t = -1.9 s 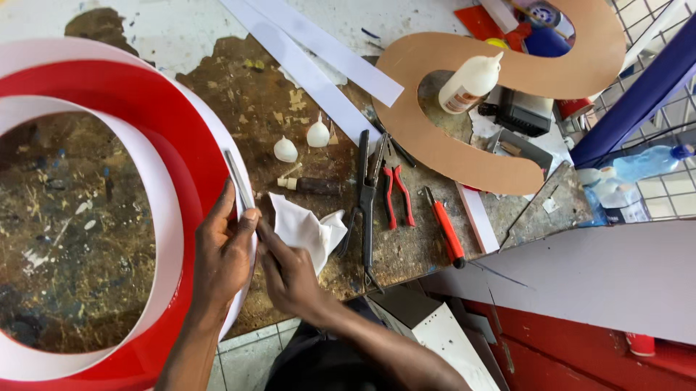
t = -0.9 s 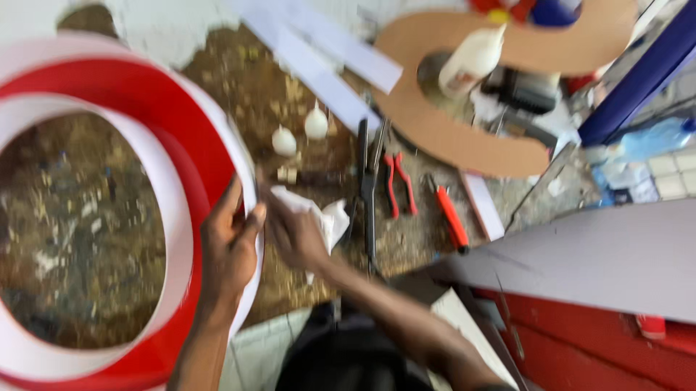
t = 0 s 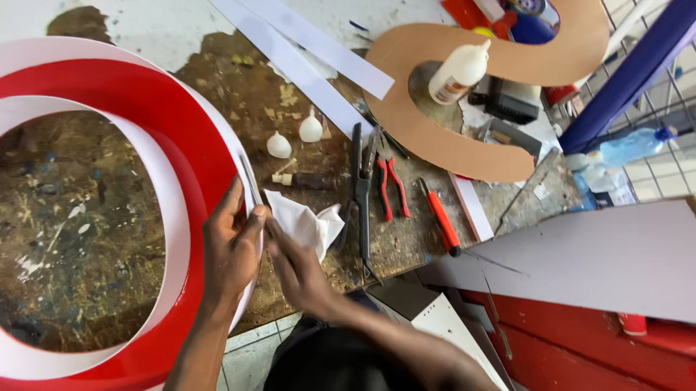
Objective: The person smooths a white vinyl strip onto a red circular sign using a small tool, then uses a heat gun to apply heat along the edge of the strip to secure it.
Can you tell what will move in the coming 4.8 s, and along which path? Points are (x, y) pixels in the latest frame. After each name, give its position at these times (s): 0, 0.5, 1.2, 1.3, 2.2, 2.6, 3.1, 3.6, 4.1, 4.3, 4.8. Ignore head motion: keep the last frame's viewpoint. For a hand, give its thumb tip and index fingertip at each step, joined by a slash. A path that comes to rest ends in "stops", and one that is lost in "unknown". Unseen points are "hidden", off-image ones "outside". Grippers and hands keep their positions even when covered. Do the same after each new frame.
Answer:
red and white letter O sign: (85, 223) (88, 230) (50, 220) (57, 224) (70, 219) (69, 217) (81, 207) (72, 206) (83, 221) (55, 220) (49, 224)
flat metal file: (253, 187) (246, 158) (235, 170) (237, 156) (243, 137) (245, 157) (244, 148) (248, 161) (263, 181) (248, 175) (230, 135)
left hand: (258, 207)/(240, 171) (258, 204)/(242, 171) (247, 195)/(223, 155) (250, 199)/(227, 162) (262, 200)/(243, 169) (256, 203)/(233, 171) (252, 198)/(234, 166) (256, 197)/(235, 162) (270, 202)/(255, 173) (261, 199)/(240, 166) (256, 204)/(240, 166)
right hand: (271, 214)/(259, 177) (268, 201)/(250, 170) (268, 239)/(255, 205) (266, 216)/(251, 182) (263, 183)/(257, 150) (267, 213)/(257, 182) (264, 206)/(256, 178) (269, 225)/(257, 187) (274, 217)/(266, 185) (258, 199)/(245, 163) (247, 186)/(235, 150)

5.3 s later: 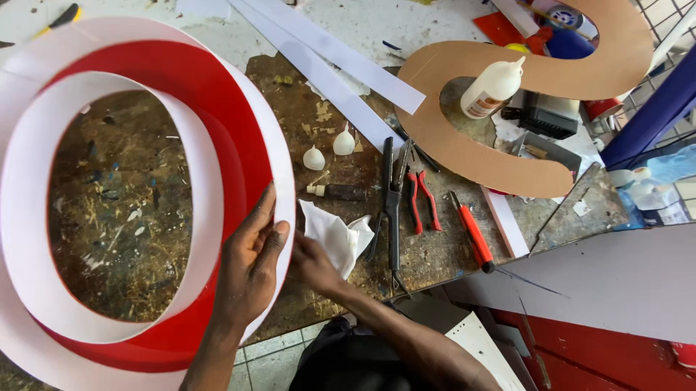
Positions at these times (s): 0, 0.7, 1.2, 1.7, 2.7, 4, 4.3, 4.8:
red and white letter O sign: (128, 204) (132, 222) (129, 227) (146, 235) (155, 222) (138, 242) (143, 238) (160, 221)
flat metal file: (276, 163) (288, 185) (288, 190) (312, 207) (300, 212) (297, 211) (301, 192) (309, 213)
left hand: (285, 226)/(273, 185) (264, 276)/(257, 224) (282, 281)/(261, 240) (303, 266)/(293, 235) (276, 293)/(264, 244) (263, 303)/(255, 251) (265, 296)/(253, 244) (292, 268)/(287, 222)
right hand: (286, 242)/(271, 240) (285, 221)/(296, 240) (288, 227)/(301, 249) (305, 226)/(309, 242) (284, 248)/(286, 257) (302, 235)/(306, 204) (313, 227)/(310, 196) (317, 241)/(316, 208)

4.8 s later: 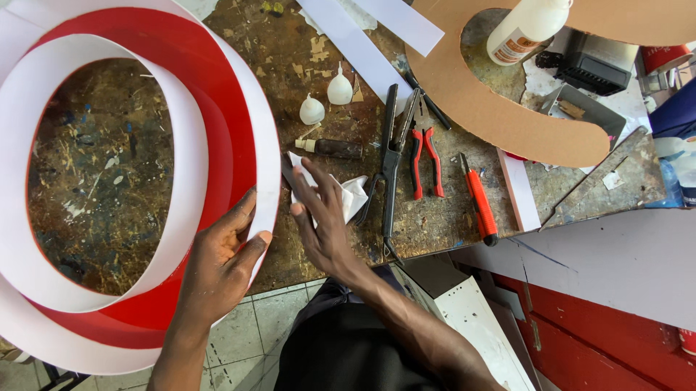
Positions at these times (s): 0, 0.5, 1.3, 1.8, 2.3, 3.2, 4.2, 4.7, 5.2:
red and white letter O sign: (114, 179) (119, 178) (126, 177) (111, 166) (105, 167) (61, 170) (110, 165) (115, 171) (116, 167)
flat metal file: (290, 174) hidden hidden (290, 177) (288, 175) hidden (285, 185) (309, 161) (322, 148)
white cloth: (346, 198) (346, 198) (346, 198) (346, 198) (346, 198) (346, 198) (346, 198) (328, 217) (330, 210)
small white squeeze bottle: (312, 111) (312, 111) (312, 111) (312, 111) (312, 111) (312, 111) (312, 111) (304, 117) (331, 121)
dark bottle with cream nozzle: (332, 149) (332, 149) (332, 149) (332, 149) (332, 149) (332, 149) (332, 149) (332, 153) (344, 137)
left hand: (269, 234)/(266, 184) (282, 223)/(272, 174) (290, 214)/(286, 168) (264, 204)/(259, 166) (258, 225)/(253, 213) (204, 236)/(204, 215) (272, 220)/(266, 195) (268, 226)/(269, 214) (277, 202)/(278, 198)
right hand: (299, 206)/(300, 169) (290, 215)/(274, 184) (300, 202)/(298, 176) (301, 214)/(300, 189) (303, 208)/(300, 176) (236, 140)/(235, 153) (298, 202)/(291, 197) (321, 182)/(319, 167) (323, 175)/(326, 162)

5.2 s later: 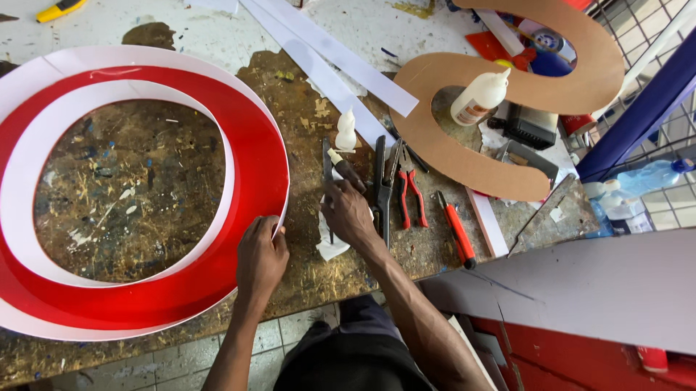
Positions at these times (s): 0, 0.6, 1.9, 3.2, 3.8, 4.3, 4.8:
red and white letter O sign: (130, 193) (122, 200) (138, 186) (138, 186) (138, 186) (138, 186) (148, 182)
flat metal file: (327, 179) (336, 191) stops
teal heat gun: hidden hidden outside (203, 255) (412, 190) (374, 203) (407, 209)
white cloth: (333, 234) (352, 219) stops
left hand: (280, 229)/(281, 226) (265, 214)/(263, 210) outside (253, 336)/(168, 311) (284, 337)/(281, 318) (303, 319)/(299, 306) (296, 207)/(294, 188)
right hand: (321, 207)/(323, 197) (298, 223)/(289, 217) outside (249, 312)/(231, 242) (421, 230)/(402, 212) (379, 238)/(371, 238) (399, 240)/(388, 237)

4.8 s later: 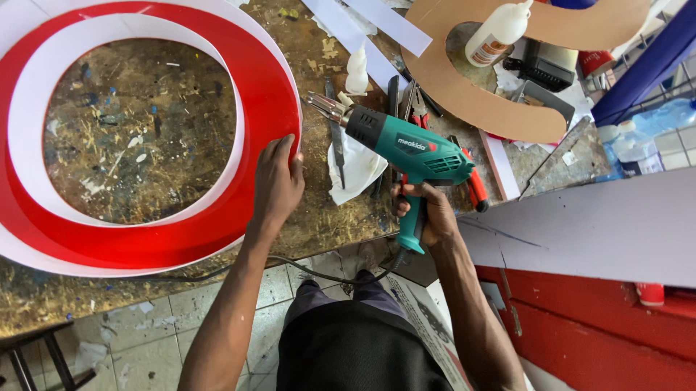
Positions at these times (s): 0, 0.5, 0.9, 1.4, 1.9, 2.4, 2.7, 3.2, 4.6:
red and white letter O sign: (139, 130) (144, 130) (137, 136) (121, 111) (96, 113) (85, 114) (91, 112) (89, 111) (82, 115)
teal heat gun: (411, 147) (428, 139) (426, 130) (408, 133) (396, 126) (376, 121) (377, 104) (375, 130) (376, 126)
left hand: (296, 155)/(292, 136) (291, 152)/(293, 136) (289, 150)/(291, 135) (289, 121)/(286, 109) (254, 167)/(252, 161) (254, 168)/(252, 174) (247, 160)/(247, 179) (254, 158)/(254, 170) (227, 155)/(238, 143)
right hand: (403, 183)/(392, 181) (422, 176)/(411, 177) (422, 165)/(401, 155) (414, 160)/(397, 161) (403, 155)/(384, 150) (386, 151)/(367, 145) (385, 135)/(368, 130) (386, 160)/(369, 154) (389, 155)/(369, 151)

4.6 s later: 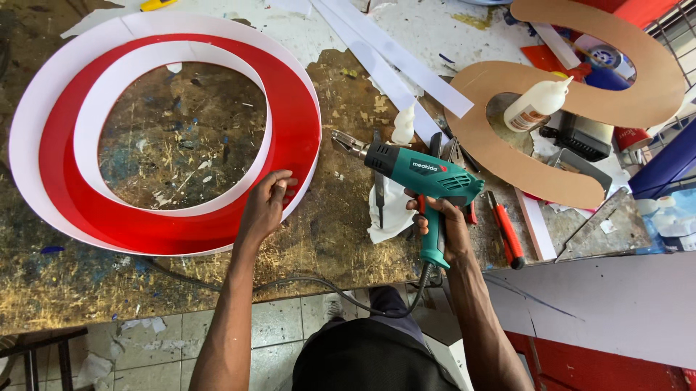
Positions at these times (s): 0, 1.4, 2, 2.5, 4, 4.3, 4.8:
teal heat gun: (422, 172) (417, 188) (417, 182) (414, 168) (424, 165) (422, 172) (415, 175)
right hand: (429, 200)/(409, 194) (426, 213)/(413, 222) (425, 211)/(412, 210) (423, 193)/(405, 194) (429, 194)/(415, 195) (428, 201)/(408, 196) (421, 202)/(403, 198)

